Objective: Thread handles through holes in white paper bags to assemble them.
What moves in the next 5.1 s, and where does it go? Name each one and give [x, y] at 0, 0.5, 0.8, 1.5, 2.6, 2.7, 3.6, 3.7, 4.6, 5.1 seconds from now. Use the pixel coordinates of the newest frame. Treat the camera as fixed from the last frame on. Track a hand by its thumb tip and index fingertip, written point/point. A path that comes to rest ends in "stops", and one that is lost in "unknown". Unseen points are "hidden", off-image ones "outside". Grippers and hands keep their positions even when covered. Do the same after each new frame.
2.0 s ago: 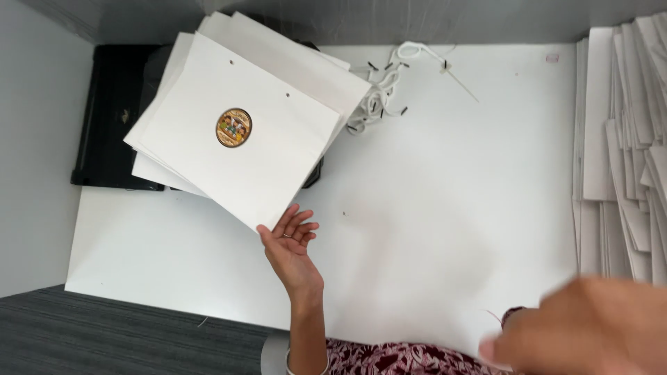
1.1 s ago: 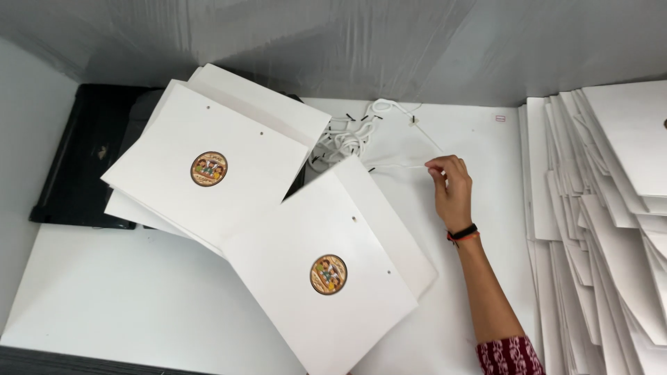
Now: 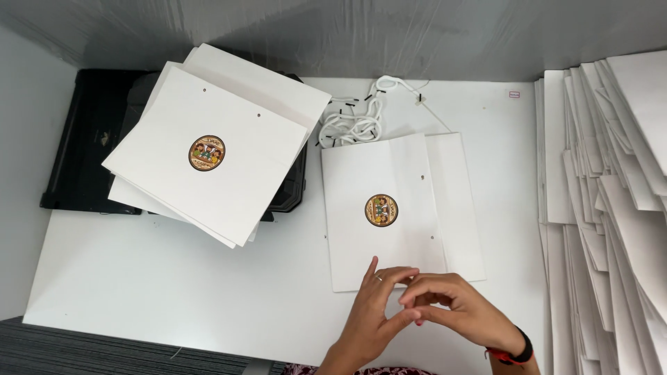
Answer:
white paper bag with round logo: [398, 210] [398, 210] [398, 210] [397, 216] [393, 217] [394, 219] [402, 219] [401, 219] [383, 261] [384, 261]
white cord handle with black tips: [411, 308] [445, 323] [421, 310] [413, 315] [416, 318] [415, 317] [385, 241] [388, 242] [358, 276] [363, 275]
left hand: [421, 309]/[416, 273] [428, 287]/[433, 266] [412, 252]/[416, 246] [421, 247]/[419, 247] [417, 250]/[416, 248] [418, 256]/[416, 250] [348, 252]/[361, 236] [361, 252]/[373, 238] [342, 247]/[348, 232] [362, 242]/[363, 232]
right hand: [415, 308]/[406, 302] [443, 284]/[437, 269] [427, 259]/[426, 245] [442, 251]/[434, 242] [433, 251]/[428, 241] [433, 249]/[429, 243] [447, 224]/[451, 213] [440, 222]/[449, 212] [416, 265]/[424, 256] [416, 266]/[425, 256]

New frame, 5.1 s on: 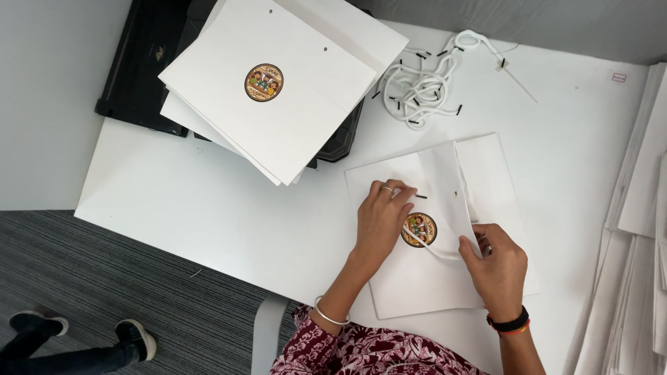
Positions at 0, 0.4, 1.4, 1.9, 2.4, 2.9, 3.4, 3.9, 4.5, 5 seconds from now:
white paper bag with round logo: [438, 226] [437, 224] [434, 241] [432, 242] [428, 235] [427, 226] [423, 230] [426, 226] [429, 223] [433, 223]
white cord handle with black tips: [413, 236] [422, 227] [423, 258] [420, 259] [403, 260] [403, 260] [403, 260] hidden hidden hidden
white cord handle with black tips: [430, 111] [430, 111] [430, 111] [430, 111] [430, 111] [430, 111] [430, 111] [430, 111] [429, 107] [415, 138]
left hand: [409, 204]/[412, 193] [418, 196]/[416, 175] [447, 202]/[440, 200] [447, 203]/[428, 185] [401, 199]/[408, 170] [420, 193]/[395, 161] [407, 201]/[412, 200] [432, 224]/[422, 206] [427, 219]/[425, 217] [430, 198]/[424, 176]
right hand: [463, 239]/[474, 230] [466, 231]/[474, 206] [465, 208]/[456, 191] [447, 208]/[450, 199] [439, 236]/[446, 211] [441, 225]/[439, 200] [427, 231]/[426, 207] [447, 216]/[444, 188] [463, 112]/[459, 111] [443, 188]/[446, 170]

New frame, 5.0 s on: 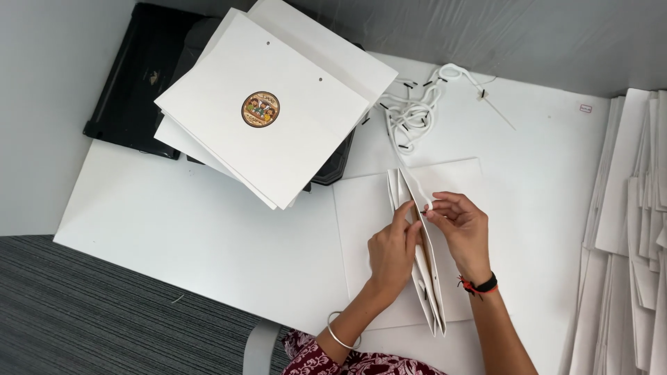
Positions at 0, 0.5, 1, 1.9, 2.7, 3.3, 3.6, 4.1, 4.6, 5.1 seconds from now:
white cord handle with black tips: [403, 167] [398, 167] [451, 228] [433, 232] [427, 232] [427, 233] [428, 234] [427, 233] [426, 232] [447, 229]
left hand: [419, 223]/[412, 203] [413, 219]/[414, 217] [423, 239]/[409, 244] [419, 267]/[420, 263] [435, 284]/[423, 265] [435, 282]/[430, 263] [437, 283]/[431, 264] [434, 273]/[425, 271] [433, 269]/[423, 259] [392, 242]/[398, 238]
right hand: [430, 214]/[433, 197] [420, 212]/[424, 196] [492, 205]/[486, 200] [462, 235]/[464, 232] [444, 272]/[440, 266] [450, 270]/[441, 271] [452, 270]/[442, 272] [441, 265]/[438, 254] [441, 273]/[435, 259] [448, 231]/[443, 202]

